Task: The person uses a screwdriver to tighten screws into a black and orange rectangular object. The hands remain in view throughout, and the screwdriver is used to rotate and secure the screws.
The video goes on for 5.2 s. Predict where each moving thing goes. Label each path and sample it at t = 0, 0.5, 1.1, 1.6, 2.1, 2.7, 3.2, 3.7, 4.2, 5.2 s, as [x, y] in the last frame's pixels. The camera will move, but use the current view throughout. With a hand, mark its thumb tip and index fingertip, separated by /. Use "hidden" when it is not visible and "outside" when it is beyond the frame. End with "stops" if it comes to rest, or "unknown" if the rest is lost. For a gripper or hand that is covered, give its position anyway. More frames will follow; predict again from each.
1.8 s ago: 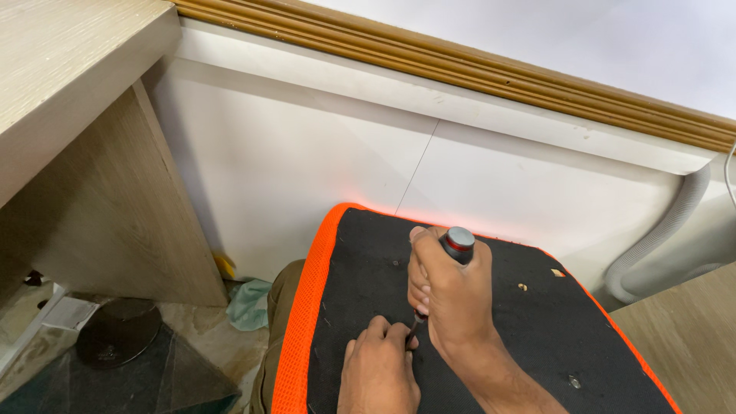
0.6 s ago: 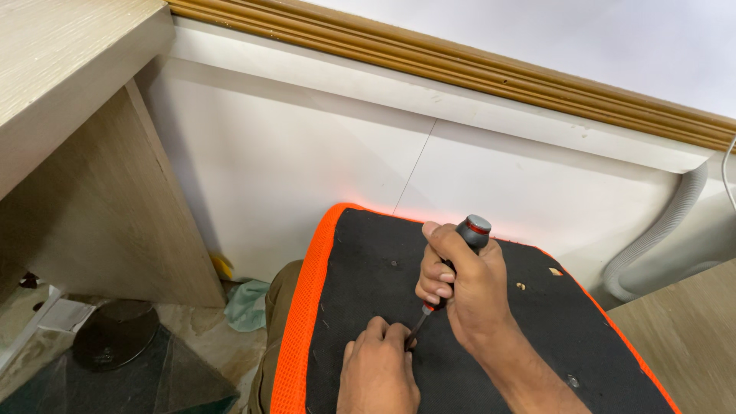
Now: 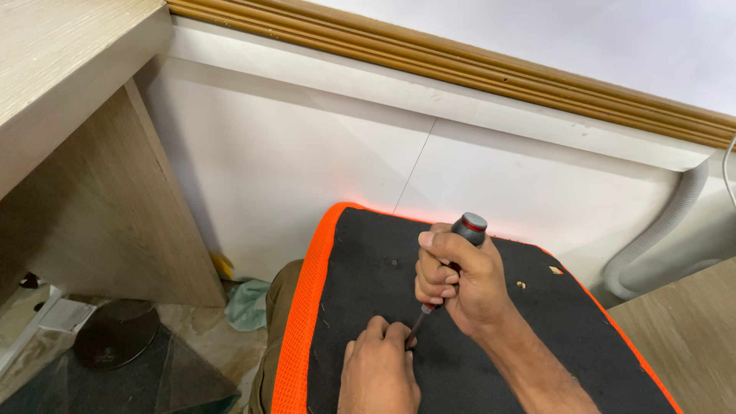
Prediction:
black and red screwdriver: [444, 274] [451, 283] [429, 271] [441, 278] [408, 272] [423, 274] [430, 271] [430, 269] [436, 269] [438, 270]
right hand: [429, 233]/[460, 271] [440, 268]/[468, 287] [414, 255]/[410, 244] [421, 242]/[448, 283] [387, 292]/[392, 260] [410, 292]/[406, 269] [428, 282]/[414, 255] [429, 286]/[419, 254] [423, 292]/[422, 259] [418, 295]/[418, 264]

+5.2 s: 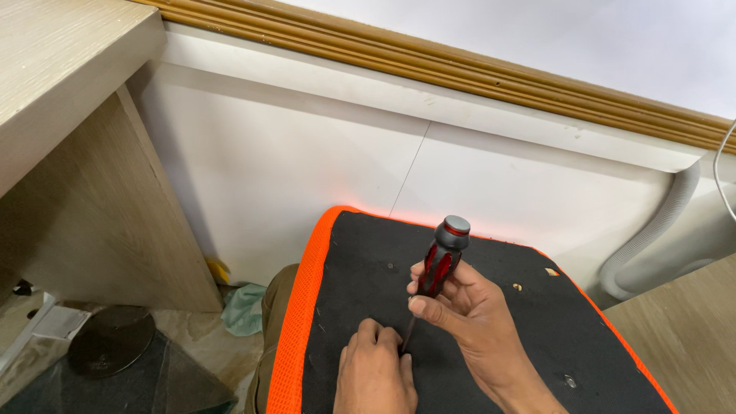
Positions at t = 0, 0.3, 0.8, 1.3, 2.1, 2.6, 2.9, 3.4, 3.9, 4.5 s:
black and red screwdriver: [434, 276] [432, 273] [455, 279] [451, 279] [435, 274] [436, 277] [432, 274] [443, 276] [441, 282] [453, 278]
right hand: [413, 301]/[414, 270] [425, 293]/[419, 263] [433, 289]/[428, 271] [425, 300]/[421, 274] [420, 306]/[419, 263] [416, 303]/[416, 273] [429, 298]/[415, 263] [429, 307]/[419, 270] [425, 310]/[423, 273] [430, 301]/[430, 262]

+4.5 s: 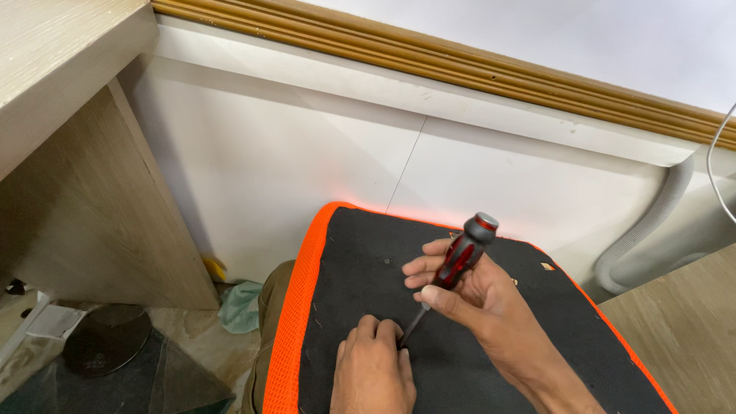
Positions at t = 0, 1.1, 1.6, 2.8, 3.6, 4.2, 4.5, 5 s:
black and red screwdriver: [450, 274] [446, 275] [443, 279] hidden [442, 285] [436, 284] [436, 282] [437, 274]
right hand: [427, 297]/[427, 258] [419, 301]/[423, 263] [421, 300]/[418, 289] unknown

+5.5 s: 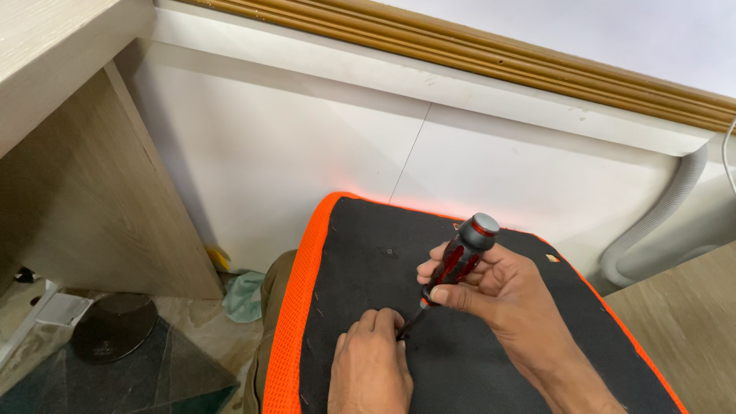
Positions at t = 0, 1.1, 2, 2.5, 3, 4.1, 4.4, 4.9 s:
black and red screwdriver: [449, 271] [441, 271] [436, 271] [430, 284] [445, 277] [423, 275] [418, 264] [420, 280]
right hand: [436, 289]/[433, 251] [409, 236]/[445, 279] [420, 230]/[447, 271] [419, 292]/[439, 309] [428, 249]/[462, 288] [392, 265]/[434, 282] [388, 244]/[415, 268] [394, 279]/[433, 291]

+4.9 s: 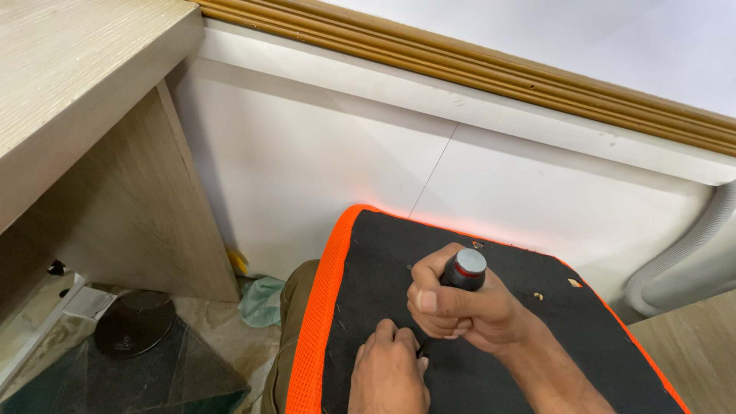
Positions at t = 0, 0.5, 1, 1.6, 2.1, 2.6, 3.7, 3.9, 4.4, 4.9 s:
black and red screwdriver: [449, 297] [464, 288] [458, 290] [457, 280] [437, 275] [435, 279] [453, 276] [455, 274] [456, 270] [449, 270]
right hand: [424, 294]/[460, 307] [443, 244]/[470, 287] [434, 269]/[473, 296] [436, 244]/[447, 269] [416, 263]/[424, 266] [420, 297]/[422, 261] [443, 287]/[439, 251] [448, 284]/[444, 247] [448, 274]/[447, 241] [457, 277]/[442, 239]

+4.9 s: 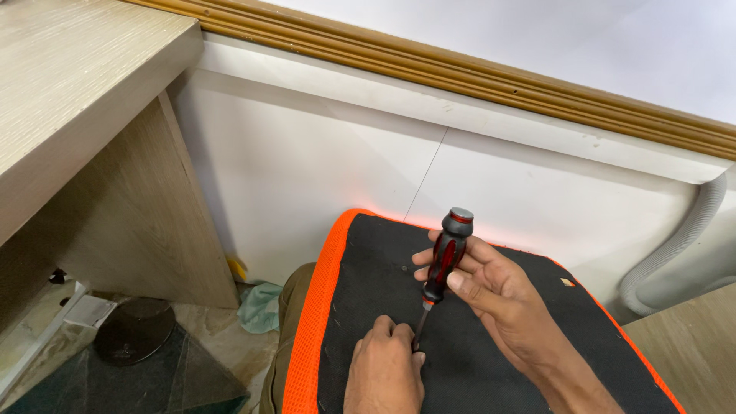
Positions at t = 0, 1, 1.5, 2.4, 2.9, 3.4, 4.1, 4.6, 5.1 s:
black and red screwdriver: [440, 270] [449, 271] [452, 275] [458, 279] [453, 277] [445, 274] [449, 273] stops
right hand: [448, 277]/[434, 241] [438, 280]/[436, 244] [440, 283]/[439, 252] [444, 287]/[442, 257] [441, 288]/[436, 254] [450, 283]/[439, 249] [449, 282]/[440, 249] [442, 283]/[440, 252] [437, 288]/[437, 253]

